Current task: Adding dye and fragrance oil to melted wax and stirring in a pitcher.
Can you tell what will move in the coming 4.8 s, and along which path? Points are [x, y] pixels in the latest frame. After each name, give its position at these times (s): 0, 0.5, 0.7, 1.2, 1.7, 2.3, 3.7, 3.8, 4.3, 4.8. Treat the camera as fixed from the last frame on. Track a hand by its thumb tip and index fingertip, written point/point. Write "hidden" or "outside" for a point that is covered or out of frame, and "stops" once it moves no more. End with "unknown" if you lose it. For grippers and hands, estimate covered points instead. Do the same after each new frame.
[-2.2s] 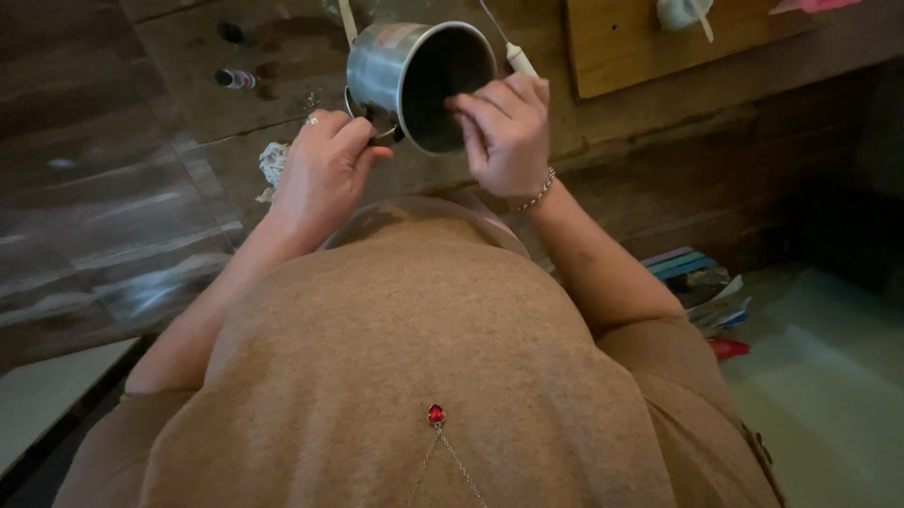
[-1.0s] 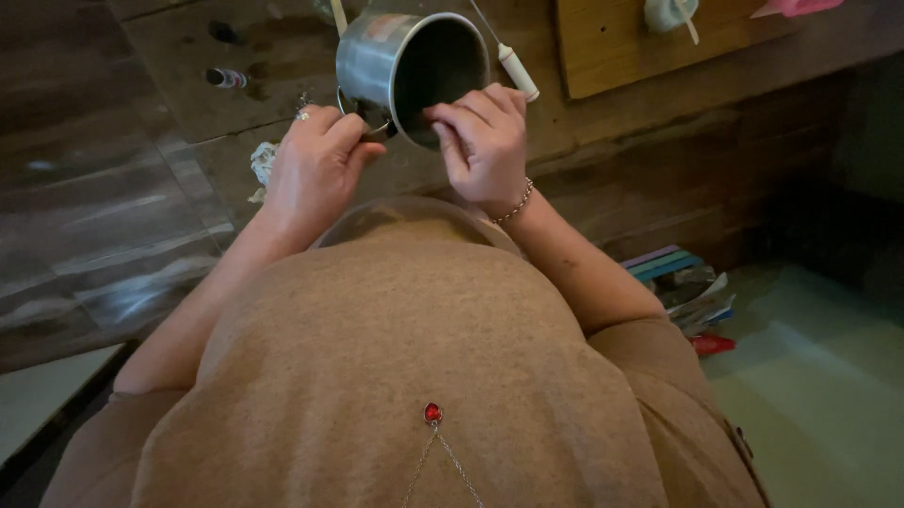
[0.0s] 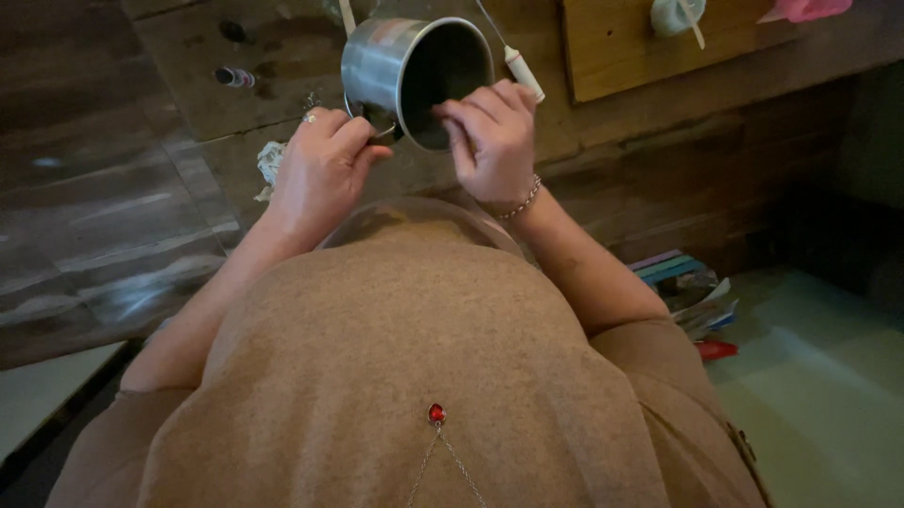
red-handled metal spoon: [435, 110] [456, 58] [448, 76] [429, 120] [429, 120] [429, 119] [463, 55] [458, 65] [433, 118] [431, 114]
right hand: [448, 120]/[444, 109] [469, 69]/[463, 59] [461, 61]/[456, 49] [443, 127]/[441, 118] [470, 60]/[465, 48] [444, 130]/[443, 120] [475, 69]/[474, 53] [473, 62]/[472, 50] [450, 127]/[446, 117] [472, 61]/[471, 49]

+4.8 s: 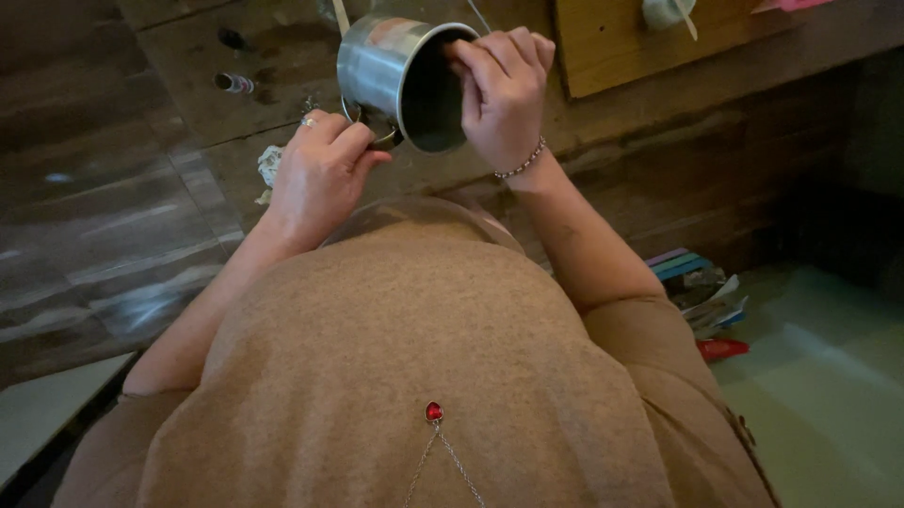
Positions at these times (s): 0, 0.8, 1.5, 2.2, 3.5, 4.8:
red-handled metal spoon: [421, 113] [418, 108] [457, 73] [457, 56] hidden [446, 100]
right hand: [461, 60]/[460, 48] [436, 114]/[434, 103] [471, 83]/[467, 73] [470, 66]/[469, 55] [467, 60]/[461, 49] [459, 110]/[457, 101]

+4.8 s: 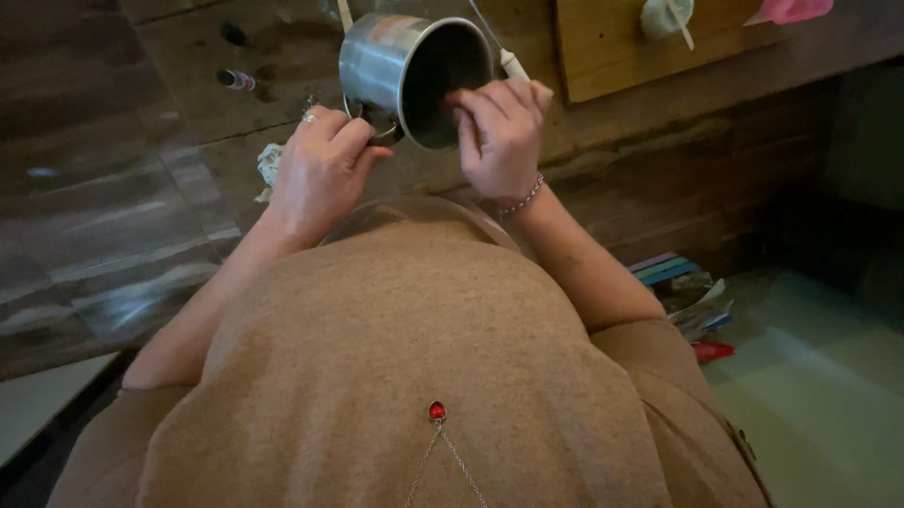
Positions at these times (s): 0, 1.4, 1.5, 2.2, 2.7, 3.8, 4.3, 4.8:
metal pitcher: [415, 79] [400, 69] [400, 68] [402, 68] [403, 65] [386, 63] stops
red-handled metal spoon: [448, 99] [438, 83] [423, 104] [429, 100] [433, 98] [461, 87] [427, 80] [429, 78]
left hand: [387, 153]/[363, 146] [380, 153]/[360, 148] [383, 153]/[360, 147] [383, 155]/[364, 149] [384, 150]/[363, 145] [366, 142]/[346, 135] [359, 140]/[339, 136] [360, 143]/[339, 139]
right hand: [460, 109]/[458, 100] [455, 101]/[446, 84] [440, 117]/[433, 104] [465, 50]/[457, 34] [449, 109]/[446, 99] [511, 146]/[509, 136] [472, 117]/[472, 106] [471, 104]/[469, 96]

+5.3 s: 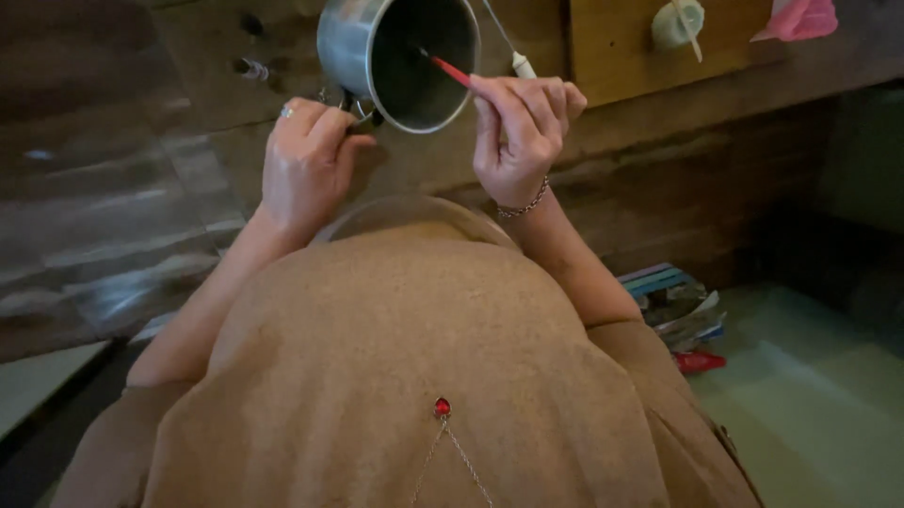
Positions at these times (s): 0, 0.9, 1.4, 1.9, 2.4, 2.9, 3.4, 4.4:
metal pitcher: [400, 58] [399, 61] [398, 61] [398, 59] [401, 62] [379, 57] [397, 63] [408, 44]
red-handled metal spoon: [444, 66] [441, 71] [445, 71] [453, 67] [491, 60] [447, 126] [429, 126] [294, 103]
white digital probe thermometer: [523, 68] [523, 68] [523, 68] [523, 68] [523, 68] [523, 68] [523, 68] [538, 44]
left hand: [367, 136]/[350, 128] [371, 141]/[350, 131] [368, 139]/[346, 134] [364, 133]/[345, 126] [361, 128]/[342, 126] [323, 119]/[303, 125] [333, 119]/[316, 123] [364, 122]/[341, 115]
right hand: [477, 93]/[476, 85] [476, 96]/[475, 86] [482, 101]/[481, 88] [494, 102]/[491, 92] [554, 102]/[556, 88] [472, 150]/[466, 138] [438, 136]/[437, 124] [544, 90]/[571, 65]

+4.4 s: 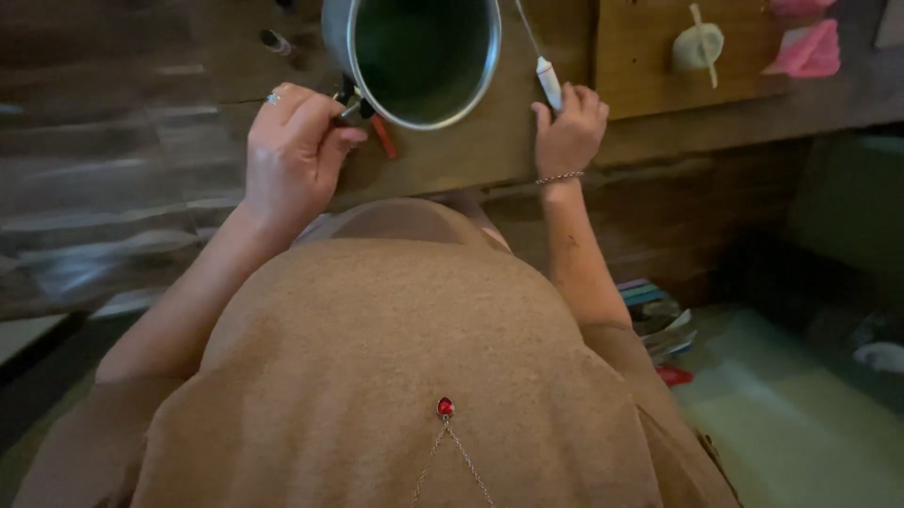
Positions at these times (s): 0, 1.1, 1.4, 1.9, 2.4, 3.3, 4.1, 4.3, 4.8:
metal pitcher: [414, 54] [392, 65] [388, 67] stops
white digital probe thermometer: [549, 85] [525, 53] [457, 60] [434, 91] [437, 101] [434, 101] [436, 103] stops
left hand: [360, 127]/[338, 117] [376, 138]/[352, 138] [370, 141]/[347, 137] [373, 145]/[345, 146] [372, 146]/[346, 145] [374, 145]/[348, 144] stops
right hand: [540, 105]/[568, 84] [604, 56]/[589, 57] [560, 46]/[549, 52] [556, 49]/[531, 65] [553, 51]/[534, 66] stops

